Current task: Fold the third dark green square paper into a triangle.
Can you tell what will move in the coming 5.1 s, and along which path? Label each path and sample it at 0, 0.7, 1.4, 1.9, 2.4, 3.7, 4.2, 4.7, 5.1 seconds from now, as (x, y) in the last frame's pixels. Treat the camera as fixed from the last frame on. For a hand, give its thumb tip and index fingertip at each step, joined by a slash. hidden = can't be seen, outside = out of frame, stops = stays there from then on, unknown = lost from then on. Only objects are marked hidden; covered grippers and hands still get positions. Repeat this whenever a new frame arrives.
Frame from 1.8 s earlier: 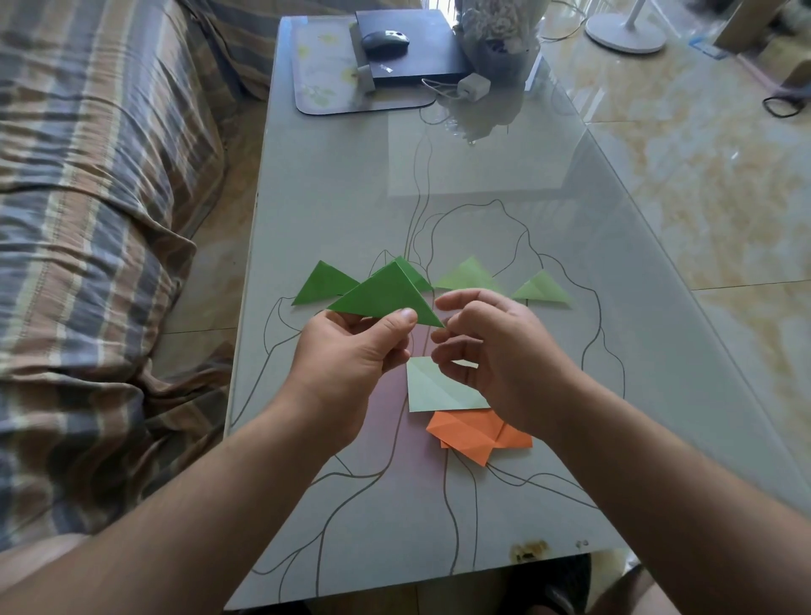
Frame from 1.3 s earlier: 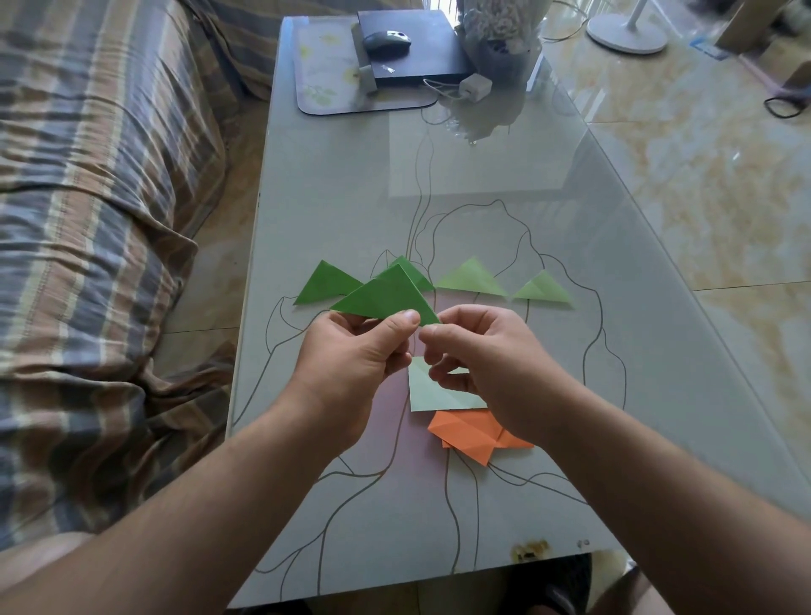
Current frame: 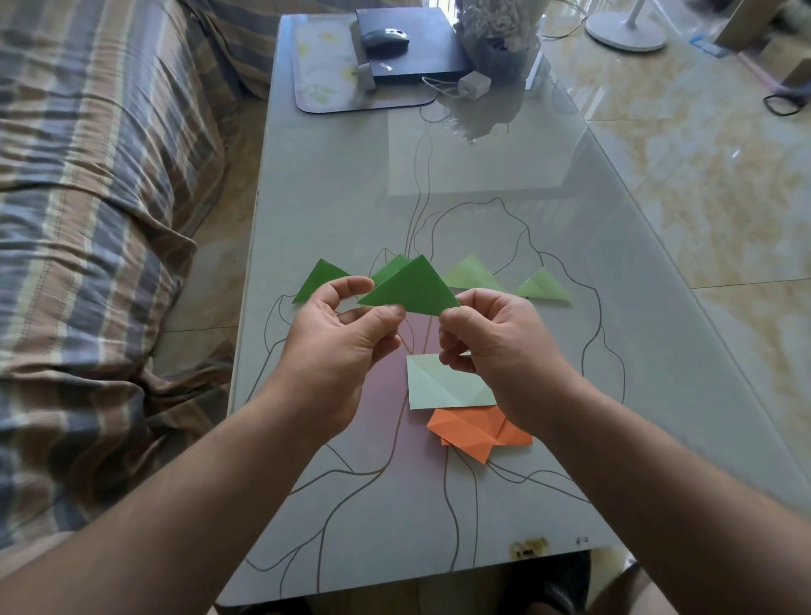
dark green folded paper triangle: (416, 289) (416, 283) (389, 288) (420, 337) (450, 368) (428, 343) (424, 333) (433, 282) (517, 254)
left hand: (399, 307)/(374, 278) (335, 283)/(368, 293) (409, 308)/(415, 317) (424, 328)/(426, 369) (423, 327)/(422, 328) (391, 300)/(397, 309) (381, 292)/(385, 301) (431, 325)/(426, 314) (450, 386)/(461, 369)
right hand: (446, 320)/(445, 327) (442, 313)/(449, 326) (429, 326)/(438, 333) (428, 336)/(428, 334) (428, 331)/(430, 334) (438, 320)/(437, 329) (451, 314)/(450, 322) (437, 297)/(429, 323) (510, 289)/(504, 298)

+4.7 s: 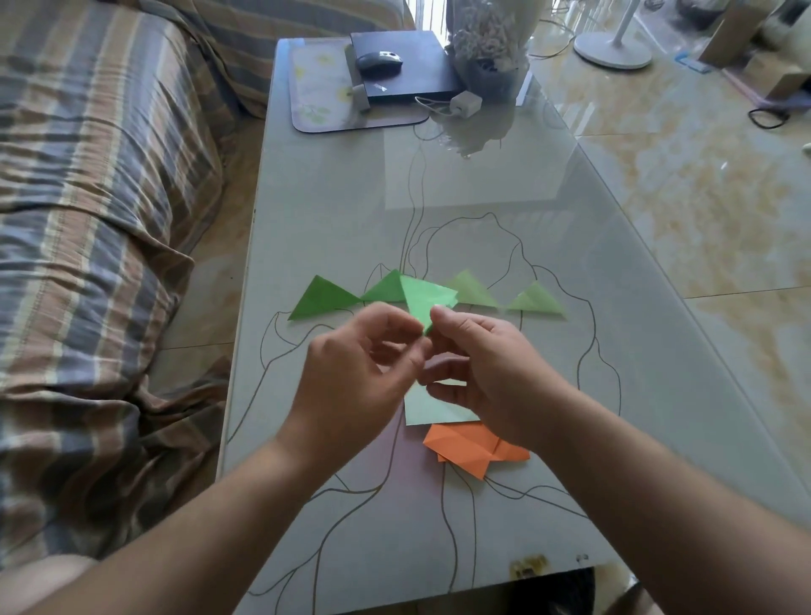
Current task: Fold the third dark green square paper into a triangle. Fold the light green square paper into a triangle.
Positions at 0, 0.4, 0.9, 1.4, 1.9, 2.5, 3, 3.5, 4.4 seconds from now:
dark green folded paper triangle: (426, 299) (508, 269) (608, 315) (590, 307) (600, 305) stops
light green paper sheet: (441, 402) (441, 402) (441, 402) (452, 395) (456, 398) (423, 352) (410, 317) (414, 324) (416, 325)
left hand: (424, 342)/(419, 331) (445, 402)/(456, 385) (439, 385)/(410, 336) (433, 398)/(420, 360) (433, 382)/(430, 352) (397, 325)/(399, 307) (397, 334)/(417, 314) (397, 329)/(415, 318) (398, 337)/(411, 327)
right hand: (430, 313)/(423, 340) (503, 304)/(498, 313) (631, 313)/(623, 321) (586, 328)/(576, 311) (467, 363)/(470, 327) (457, 357)/(456, 318) (448, 339)/(450, 327) (451, 335)/(447, 319) (456, 338)/(444, 311)

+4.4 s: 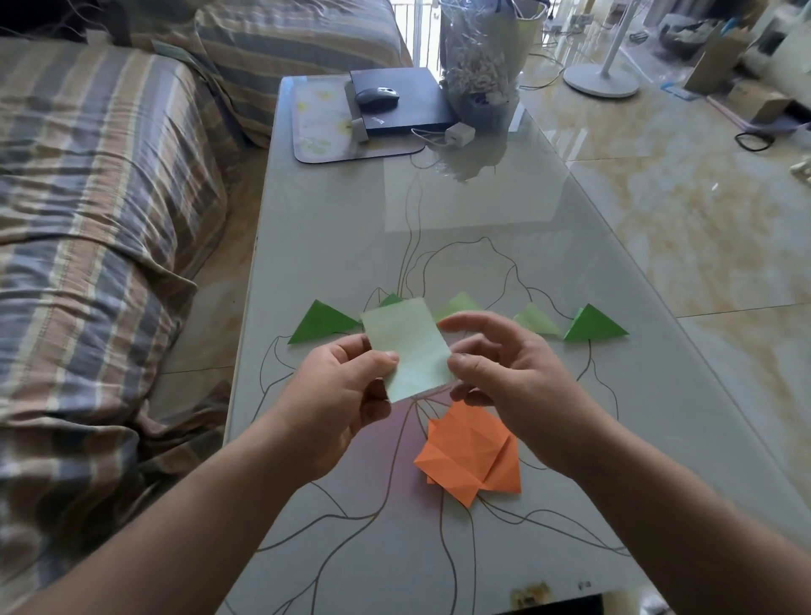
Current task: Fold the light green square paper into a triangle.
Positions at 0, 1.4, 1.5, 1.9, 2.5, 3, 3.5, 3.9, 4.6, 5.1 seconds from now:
light green paper sheet: (409, 349) (431, 346) (430, 360) (427, 358) (428, 331) (426, 337) (432, 333) (435, 321) (439, 379) (449, 386)
left hand: (394, 359)/(407, 350) (394, 362)/(393, 318) (391, 359)/(391, 318) (389, 362)/(382, 337) (414, 354)/(410, 319) (403, 372)/(407, 349) (416, 374)/(408, 352) (414, 350)/(399, 327) (418, 360)/(421, 349) (404, 353)/(399, 325)
right hand: (450, 361)/(437, 335) (423, 403)/(429, 388) (421, 417)/(425, 397) (421, 406)/(425, 384) (454, 351)/(457, 348) (422, 385)/(427, 357) (436, 370)/(445, 367) (435, 338)/(440, 358) (431, 359)/(443, 295) (438, 362)/(440, 344)

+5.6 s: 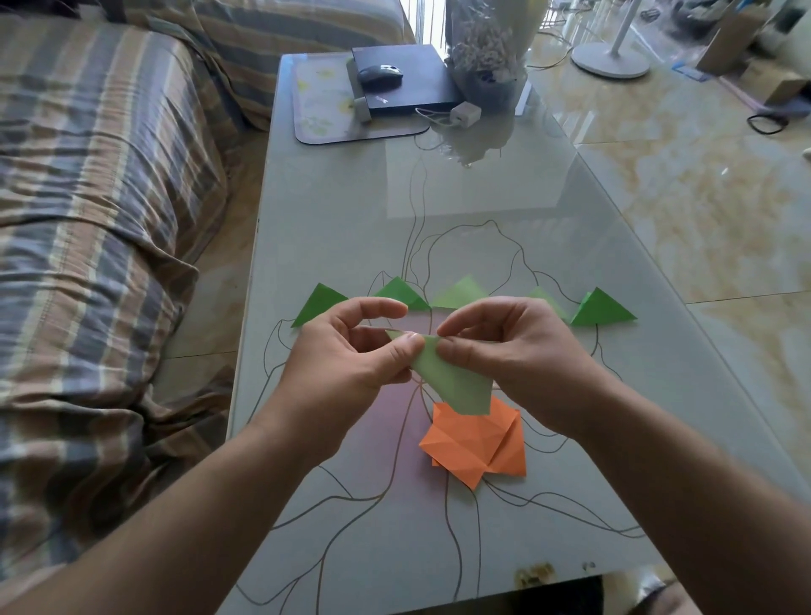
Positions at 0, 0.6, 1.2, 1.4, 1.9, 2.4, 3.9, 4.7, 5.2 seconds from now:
light green paper sheet: (454, 375) (454, 376) (456, 376) (455, 368) (454, 361) (453, 365) (457, 347) (402, 347) (413, 396)
left hand: (418, 341)/(405, 312) (418, 339)/(403, 314) (414, 337)/(405, 318) (405, 335)/(398, 306) (402, 332)/(385, 293) (411, 328)/(382, 283) (448, 373)/(432, 335) (370, 321)/(369, 295) (407, 358)/(408, 300)
right hand: (441, 348)/(442, 340) (443, 344)/(439, 340) (439, 340)/(438, 338) (441, 337)/(440, 334) (443, 335)/(443, 328) (440, 335)/(442, 327) (455, 315)/(455, 311) (434, 340)/(454, 294) (417, 360)/(420, 368)

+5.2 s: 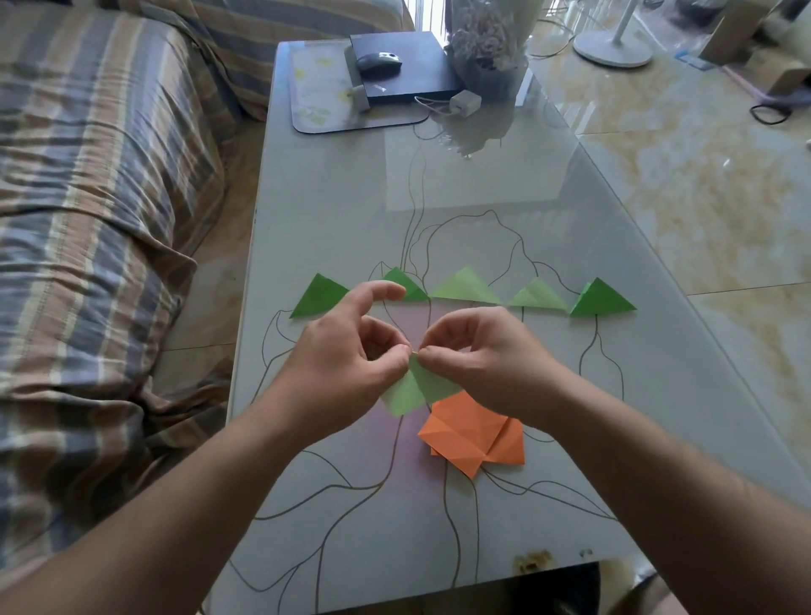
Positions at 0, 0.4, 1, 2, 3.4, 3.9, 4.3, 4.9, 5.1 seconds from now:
light green paper sheet: (412, 385) (409, 384) (398, 367) (384, 355) (416, 388) (430, 382) (442, 375) (446, 364) (432, 366)
left hand: (406, 347)/(407, 289) (408, 343)/(396, 292) (391, 328)/(376, 280) (374, 318)/(358, 274) (427, 353)/(425, 355) (421, 349)/(419, 357) (407, 357)/(412, 369) (400, 350)/(405, 365) (391, 347)/(397, 360)
right hand: (415, 350)/(419, 358) (420, 350)/(421, 361) (432, 339)/(435, 354) (446, 332)/(448, 349) (430, 342)/(433, 351) (442, 325)/(447, 334) (454, 317)/(458, 326) (462, 307)/(468, 316) (455, 313)/(472, 322)

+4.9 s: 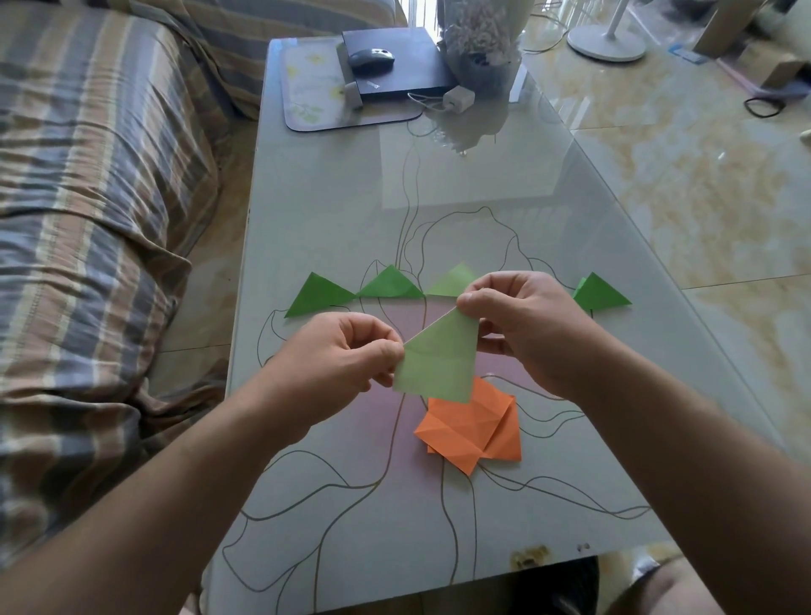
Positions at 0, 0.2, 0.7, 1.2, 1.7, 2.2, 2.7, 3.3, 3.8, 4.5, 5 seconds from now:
light green paper sheet: (441, 361) (427, 364) (421, 363) (406, 322) (415, 317) (429, 298) (428, 287) (426, 324) (435, 330) (426, 322) (427, 323)
left hand: (395, 348)/(400, 363) (386, 345)/(391, 358) (409, 331)/(402, 353) (375, 318)/(380, 305) (360, 335)/(402, 321) (417, 332)/(414, 313) (402, 320)/(392, 297) (399, 315)/(398, 298) (375, 314)/(400, 312) (402, 317)/(382, 274) (407, 317)/(383, 266)
right hand: (456, 304)/(463, 313) (450, 310)/(466, 319) (452, 307)/(471, 314) (455, 293)/(449, 260) (421, 333)/(424, 319) (437, 321)/(444, 319) (432, 318)/(443, 307) (436, 321)/(448, 315) (472, 315)/(445, 315) (436, 323)/(445, 286) (434, 317)/(443, 286)

